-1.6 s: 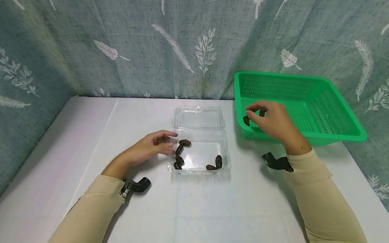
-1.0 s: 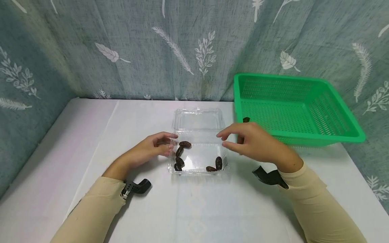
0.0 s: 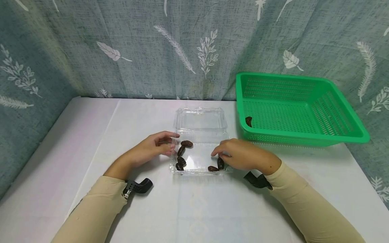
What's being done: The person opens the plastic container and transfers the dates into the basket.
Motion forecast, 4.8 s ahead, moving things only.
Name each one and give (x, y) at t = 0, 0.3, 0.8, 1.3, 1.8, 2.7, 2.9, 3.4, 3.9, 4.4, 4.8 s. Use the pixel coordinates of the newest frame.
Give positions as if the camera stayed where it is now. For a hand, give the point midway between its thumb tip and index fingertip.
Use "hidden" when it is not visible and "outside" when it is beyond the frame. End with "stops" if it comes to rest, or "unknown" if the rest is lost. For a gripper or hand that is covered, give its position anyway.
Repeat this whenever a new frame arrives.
dark brown date: (221, 163) (221, 163) (221, 164) (222, 164) (220, 162) (227, 122) (235, 114) (253, 108) (251, 119) hidden hidden
right hand: (211, 156) (213, 158) (215, 158) (215, 162) (213, 160) (224, 121) (233, 112) (251, 104) (248, 116) (244, 119) (243, 119)

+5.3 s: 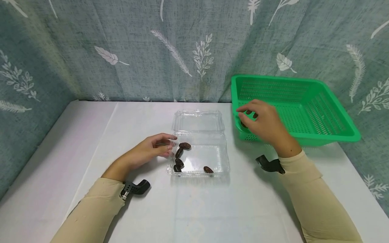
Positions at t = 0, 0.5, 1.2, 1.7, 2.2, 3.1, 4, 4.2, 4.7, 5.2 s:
dark brown date: (208, 169) (208, 169) (208, 169) (208, 169) (208, 169) (207, 166) (213, 133) (223, 121) (252, 110) (252, 120)
right hand: (233, 114) (209, 134) (199, 162) (201, 167) (201, 167) (202, 168) (209, 134) (219, 121) (248, 109) (247, 118)

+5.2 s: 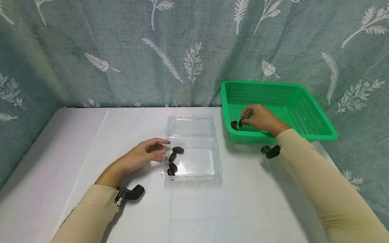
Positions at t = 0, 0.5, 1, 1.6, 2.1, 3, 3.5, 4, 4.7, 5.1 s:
dark brown date: (173, 167) (173, 167) (173, 167) (173, 167) (173, 167) (174, 165) (174, 165) (180, 158) (192, 135) (202, 123)
right hand: (237, 120) (234, 124) (235, 115) (202, 122) (174, 155) (169, 168) (171, 166) (175, 159) (187, 136) (198, 124)

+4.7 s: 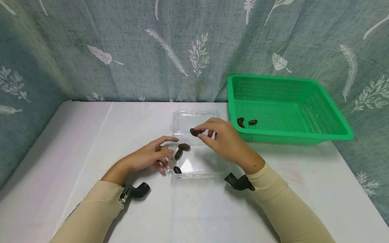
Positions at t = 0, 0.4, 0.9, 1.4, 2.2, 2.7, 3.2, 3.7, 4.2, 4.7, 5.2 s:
dark brown date: (196, 132) (207, 119) (230, 105) (241, 113) (242, 121) (243, 123) stops
right hand: (191, 133) (203, 121) (226, 107) (236, 112) (234, 115) (229, 108) (197, 129) (189, 140) (180, 147) (180, 148) (180, 152)

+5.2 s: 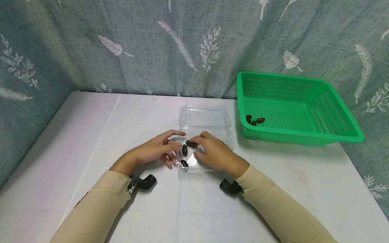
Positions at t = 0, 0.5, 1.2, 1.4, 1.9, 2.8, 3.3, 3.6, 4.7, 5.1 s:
dark brown date: (191, 144) (196, 149) (203, 140) (214, 132) (244, 112) (254, 114) (253, 122) (254, 122) hidden hidden
right hand: (187, 147) (191, 151) (197, 141) (208, 134) (238, 114) (249, 115) (247, 119) (248, 112) (196, 136) (185, 145)

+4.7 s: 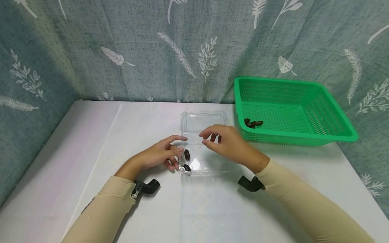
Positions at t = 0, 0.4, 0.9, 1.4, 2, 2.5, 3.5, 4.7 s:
dark brown date: (187, 155) (187, 155) (187, 155) (187, 154) (189, 152) (200, 140) (257, 110) (253, 123)
right hand: (196, 140) (186, 149) (182, 153) (182, 156) (186, 153) (196, 141) (253, 109) (249, 113)

